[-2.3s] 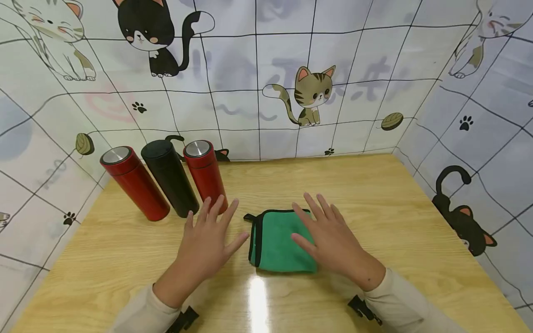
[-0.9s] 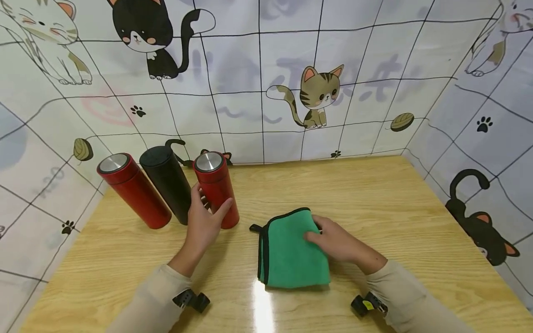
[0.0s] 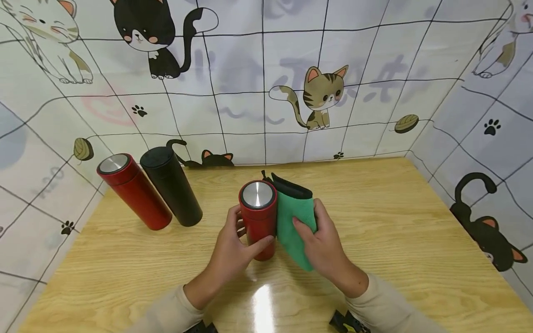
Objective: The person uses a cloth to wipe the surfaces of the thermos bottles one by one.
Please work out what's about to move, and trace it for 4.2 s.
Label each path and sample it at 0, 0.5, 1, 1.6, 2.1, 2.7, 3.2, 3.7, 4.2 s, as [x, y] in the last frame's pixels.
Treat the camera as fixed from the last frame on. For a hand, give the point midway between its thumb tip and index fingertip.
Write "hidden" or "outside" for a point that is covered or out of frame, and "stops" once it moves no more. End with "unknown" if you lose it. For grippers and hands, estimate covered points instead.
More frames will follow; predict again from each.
red thermos with silver top: [260, 220] [267, 224] [267, 225] [266, 224] [265, 224] [264, 222] [267, 226] [269, 231] [268, 234]
green cloth with black trim: [294, 220] [298, 225] [296, 229] [295, 231] [295, 232] [294, 230] [297, 230] [301, 227] [298, 235]
left hand: [265, 221] [272, 228] [272, 230] [271, 230] [271, 230] [273, 222] [280, 221] [280, 230] [275, 234]
right hand: [298, 213] [290, 230] [291, 227] [290, 226] [291, 226] [289, 227] [291, 227] [294, 228] [294, 237]

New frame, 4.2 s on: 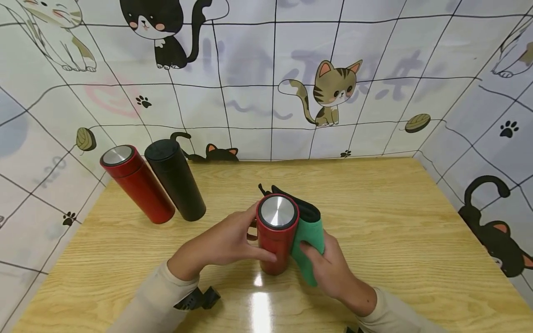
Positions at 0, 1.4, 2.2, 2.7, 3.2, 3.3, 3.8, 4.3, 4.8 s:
red thermos with silver top: [276, 234] [275, 236] [275, 234] [273, 232] [264, 242] [264, 242] [254, 237] [238, 236] [239, 239]
green cloth with black trim: [307, 236] [311, 237] [309, 238] [307, 236] [302, 254] [302, 254] [309, 236] [291, 230] [297, 232]
left hand: [283, 234] [282, 234] [278, 230] [278, 225] [283, 232] [283, 233] [279, 233] [270, 227] [271, 230]

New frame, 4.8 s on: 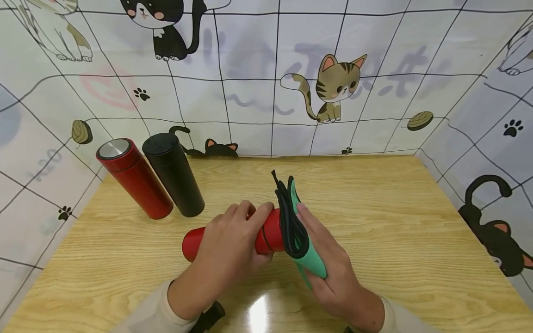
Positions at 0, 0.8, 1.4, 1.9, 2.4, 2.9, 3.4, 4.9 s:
red thermos with silver top: [240, 237] [266, 243] [244, 242] [239, 233] [239, 230] [225, 207] [260, 182] [290, 175]
green cloth with black trim: [299, 231] [315, 244] [290, 252] [283, 266] [283, 258] [279, 264] [297, 259] [290, 265]
left hand: [272, 228] [283, 234] [259, 220] [252, 212] [249, 212] [238, 184] [263, 161] [198, 184]
right hand: [305, 238] [310, 237] [293, 231] [288, 238] [291, 235] [292, 242] [315, 242] [303, 247]

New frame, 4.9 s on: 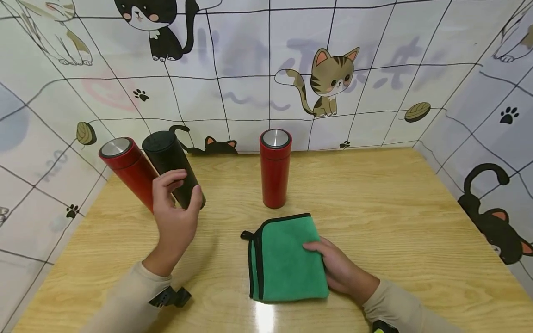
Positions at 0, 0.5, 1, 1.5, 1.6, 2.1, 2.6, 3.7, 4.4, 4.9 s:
black thermos: [172, 166] [175, 172] [179, 173] [218, 197] [228, 202] [266, 217] [265, 214] [271, 215] stops
green cloth with black trim: [288, 258] [289, 258] [288, 258] [298, 241] [303, 231] [306, 221] [295, 222] [306, 222] [307, 224] [305, 228]
left hand: [196, 180] [171, 172] [182, 168] [223, 194] [233, 199] [270, 216] [276, 215] [279, 220] [278, 219] [283, 218]
right hand: [301, 240] [301, 239] [301, 240] [311, 222] [315, 214] [308, 213] [292, 227] [299, 227] stops

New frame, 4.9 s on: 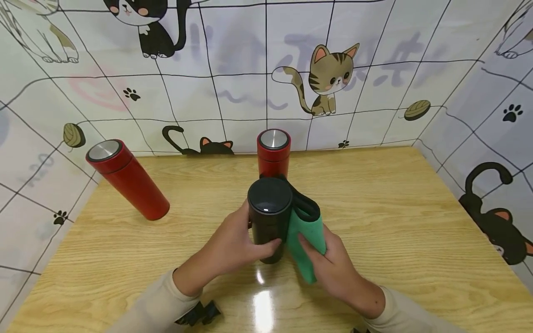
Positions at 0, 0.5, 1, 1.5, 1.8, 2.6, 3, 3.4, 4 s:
black thermos: [270, 220] [270, 220] [272, 221] [273, 222] [272, 222] [272, 222] [271, 224] [266, 226] [249, 226]
right hand: [299, 228] [298, 230] [300, 228] [303, 227] [300, 229] [302, 229] [301, 229] [303, 231] [310, 221]

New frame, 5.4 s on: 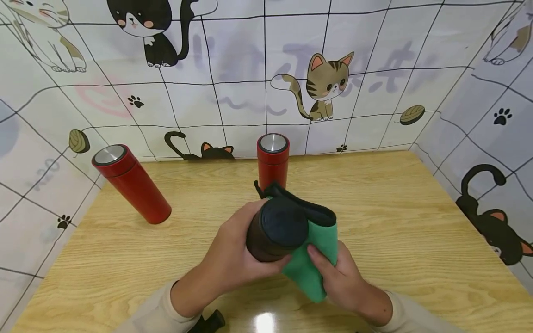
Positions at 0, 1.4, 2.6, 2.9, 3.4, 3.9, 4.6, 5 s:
black thermos: [265, 238] [211, 195] [223, 169] stops
red thermos with silver top: [132, 184] [132, 184] [132, 184] [132, 184] [131, 183] [140, 193] [211, 231] [255, 239]
green cloth with black trim: [314, 246] [280, 258] [281, 266] [281, 266] [281, 265] [282, 265] [289, 253] [291, 250]
left hand: [286, 231] [223, 180] [228, 151] [194, 164] [115, 152] [127, 164] [212, 205] [262, 218]
right hand: [305, 241] [292, 239] [292, 248] [292, 248] [292, 247] [293, 246] [297, 238] [287, 245]

